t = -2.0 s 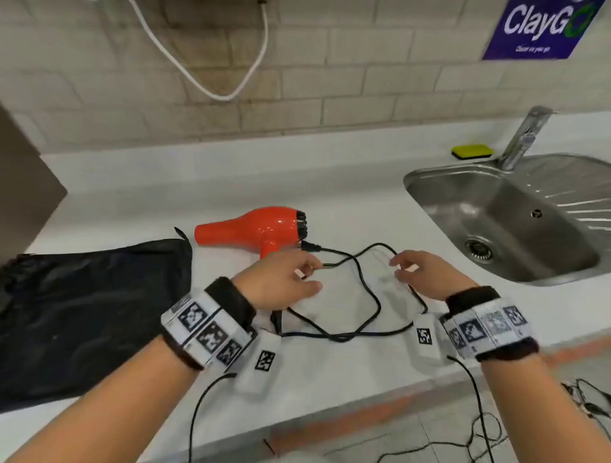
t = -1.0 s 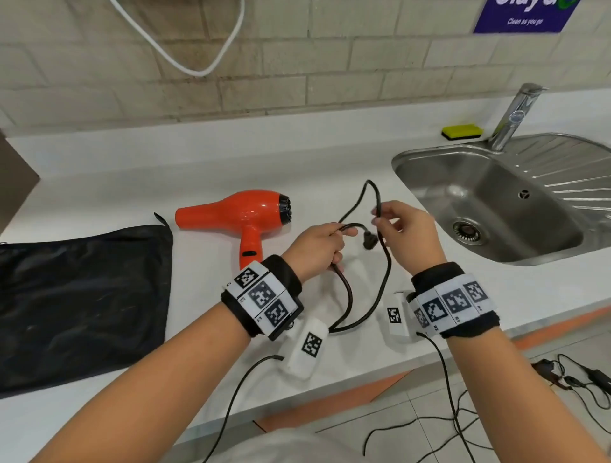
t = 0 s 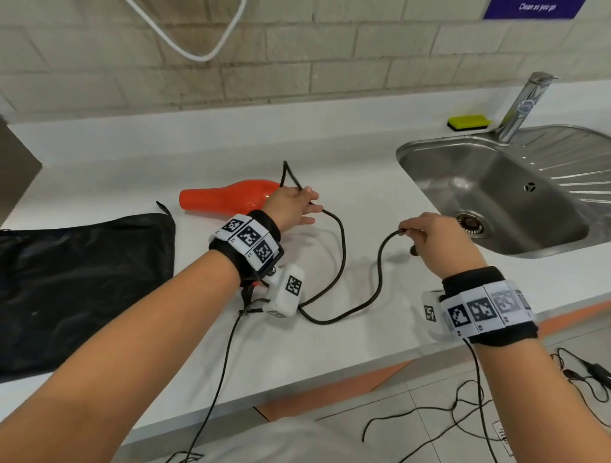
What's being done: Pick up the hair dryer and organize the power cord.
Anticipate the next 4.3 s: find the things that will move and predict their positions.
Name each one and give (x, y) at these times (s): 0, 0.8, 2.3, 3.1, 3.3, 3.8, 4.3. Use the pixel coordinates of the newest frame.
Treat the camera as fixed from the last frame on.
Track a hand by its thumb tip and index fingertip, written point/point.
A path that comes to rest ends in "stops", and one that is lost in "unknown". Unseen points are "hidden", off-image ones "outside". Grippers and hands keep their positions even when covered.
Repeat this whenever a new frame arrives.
orange hair dryer: (244, 197) (244, 197) (244, 197) (241, 208) (240, 208) (227, 217) (236, 222)
black power cord with plug: (342, 267) (328, 234) (317, 261) (362, 229) (361, 228) (297, 260) (311, 206)
left hand: (310, 187)/(316, 199) (297, 191)/(314, 205) (295, 250)/(302, 251) (243, 279)/(265, 273) (248, 285)/(266, 271) (269, 192)/(279, 184) (270, 167)/(280, 171)
right hand: (409, 227)/(397, 229) (350, 234)/(354, 212) (324, 243)/(313, 236) (284, 301)/(278, 294) (282, 312)/(275, 301) (288, 206)/(281, 198) (301, 94)/(297, 106)

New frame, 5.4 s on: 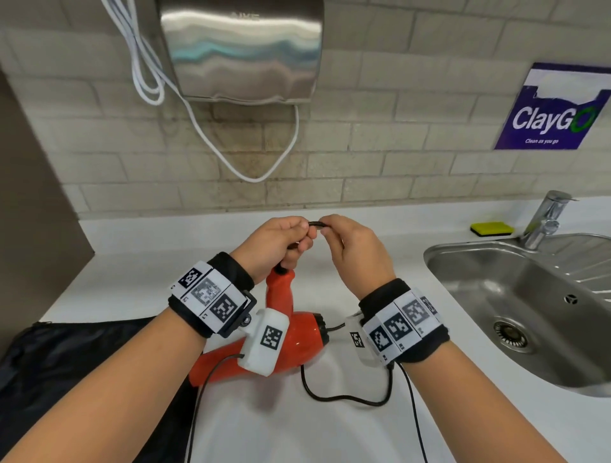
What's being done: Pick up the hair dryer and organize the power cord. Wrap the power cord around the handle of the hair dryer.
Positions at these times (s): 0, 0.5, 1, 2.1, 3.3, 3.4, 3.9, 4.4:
orange hair dryer: (294, 339) (296, 343) (286, 334) (288, 339) (278, 338) (278, 338) (284, 344) (279, 342)
black power cord with plug: (344, 397) (343, 398) (300, 276) (331, 290) (284, 267) (283, 262) (318, 271) (295, 244)
left hand: (307, 222)/(315, 239) (308, 221)/(318, 231) (271, 206)/(291, 202) (303, 216)/(318, 242) (280, 202)/(300, 210) (287, 205)/(303, 212) (312, 211)/(331, 270) (282, 213)/(304, 248)
right hand: (324, 227)/(315, 221) (320, 227)/(309, 207) (320, 315)/(302, 287) (317, 219)/(312, 235) (286, 285)/(286, 280) (285, 274)/(289, 276) (296, 234)/(310, 222) (319, 241)/(304, 240)

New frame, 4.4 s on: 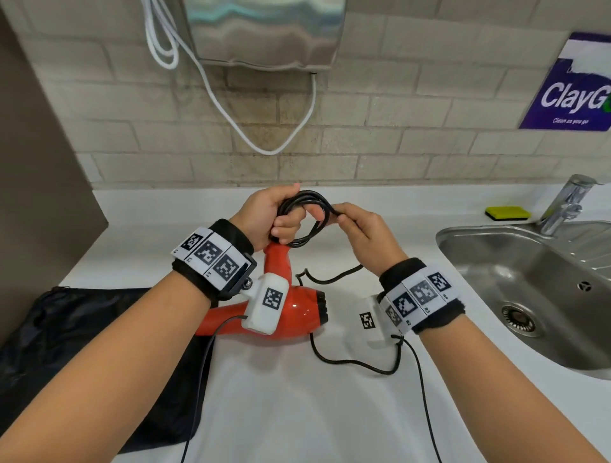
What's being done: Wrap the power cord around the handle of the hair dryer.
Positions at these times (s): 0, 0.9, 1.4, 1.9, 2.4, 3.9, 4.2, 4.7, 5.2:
orange hair dryer: (294, 311) (304, 312) (310, 317) (310, 314) (314, 314) (295, 303) stops
black power cord with plug: (310, 218) (333, 234) (341, 234) (342, 229) (342, 224) (314, 228) (318, 233) (318, 223) (319, 218)
left hand: (300, 183)/(323, 218) (322, 192)/(331, 214) (330, 194)/(338, 215) (325, 190)/(334, 210) (327, 187)/(340, 215) (290, 181)/(294, 198) (296, 182)/(296, 198) (297, 182)/(292, 202) (294, 179)/(301, 190)
right hand: (336, 214)/(320, 213) (374, 229)/(358, 234) (390, 348)/(405, 320) (414, 254)/(406, 246) (354, 244)/(346, 237) (379, 287)/(383, 291) (328, 252)/(308, 222) (365, 238)/(356, 244) (351, 253)/(341, 234)

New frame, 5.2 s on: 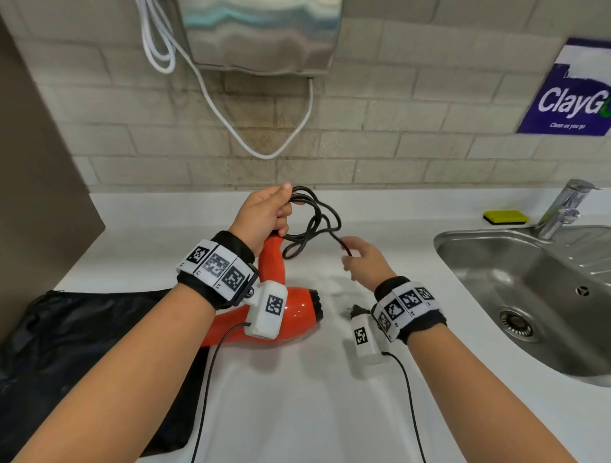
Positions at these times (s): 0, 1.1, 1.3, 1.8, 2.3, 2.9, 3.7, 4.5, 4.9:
orange hair dryer: (292, 312) (294, 314) (293, 317) (291, 315) (291, 315) (294, 313) (289, 318) stops
black power cord with plug: (315, 222) (314, 225) (314, 227) (316, 216) (305, 216) (305, 208) (313, 233) (320, 226) (326, 223)
left hand: (289, 184)/(296, 195) (293, 190)/(294, 207) (293, 192)/(289, 210) (292, 189)/(286, 207) (294, 188)/(290, 205) (294, 186)/(303, 202) (302, 205)/(295, 212) (314, 204)/(303, 219) (311, 199)/(312, 223)
right hand: (347, 258)/(337, 239) (332, 234)/(321, 237) (358, 261)/(353, 265) (351, 224)/(333, 228) (312, 217)/(326, 222) (304, 224)/(309, 211) (330, 224)/(321, 234) (328, 167)/(324, 169) (369, 200)/(343, 200)

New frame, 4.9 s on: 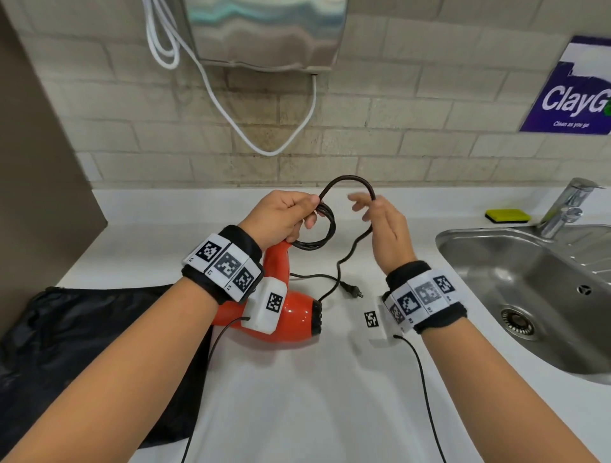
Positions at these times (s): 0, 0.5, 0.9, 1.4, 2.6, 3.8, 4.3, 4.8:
orange hair dryer: (289, 316) (286, 314) (285, 312) (292, 310) (303, 312) (294, 312) stops
black power cord with plug: (330, 220) (327, 220) (320, 209) (321, 208) (332, 205) (328, 215) (327, 216) (321, 204)
left hand: (316, 195)/(316, 220) (309, 192)/(314, 211) (301, 182)/(302, 205) (306, 183)/(305, 207) (315, 188)/(333, 196) (308, 186)/(324, 198) (312, 186)/(326, 197) (306, 187)/(318, 194)
right hand: (373, 196)/(347, 197) (352, 298)/(352, 290) (358, 307)/(350, 312) (315, 257)/(322, 242) (325, 200)/(344, 197) (316, 229)/(318, 239) (317, 233)/(303, 227) (318, 211)/(327, 204)

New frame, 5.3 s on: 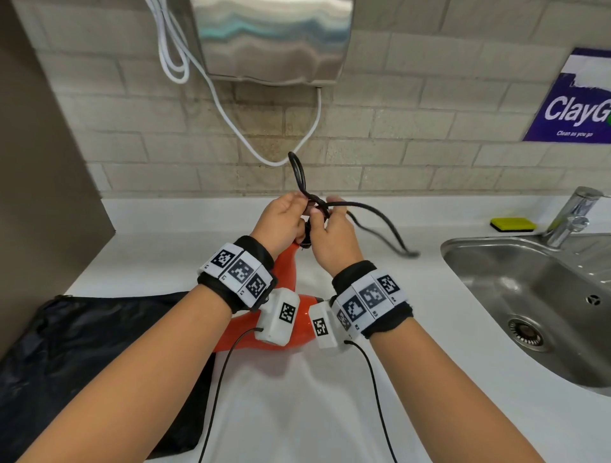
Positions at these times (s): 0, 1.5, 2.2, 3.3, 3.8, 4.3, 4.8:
orange hair dryer: (300, 323) (290, 327) (296, 332) (297, 332) (303, 336) (294, 334) (298, 335)
black power cord with plug: (320, 204) (302, 221) (312, 231) (306, 221) (317, 208) (313, 214) (327, 226)
left hand: (302, 196)/(314, 202) (280, 188)/(284, 205) (299, 197)/(305, 212) (297, 194)/(306, 205) (313, 198)/(329, 213) (304, 208)/(324, 206) (310, 212)/(321, 220)
right hand: (316, 206)/(326, 198) (375, 286)/(366, 289) (314, 258)/(306, 256) (308, 259)/(314, 236) (312, 227)/(331, 221) (330, 236)/(323, 243) (353, 236)/(338, 224)

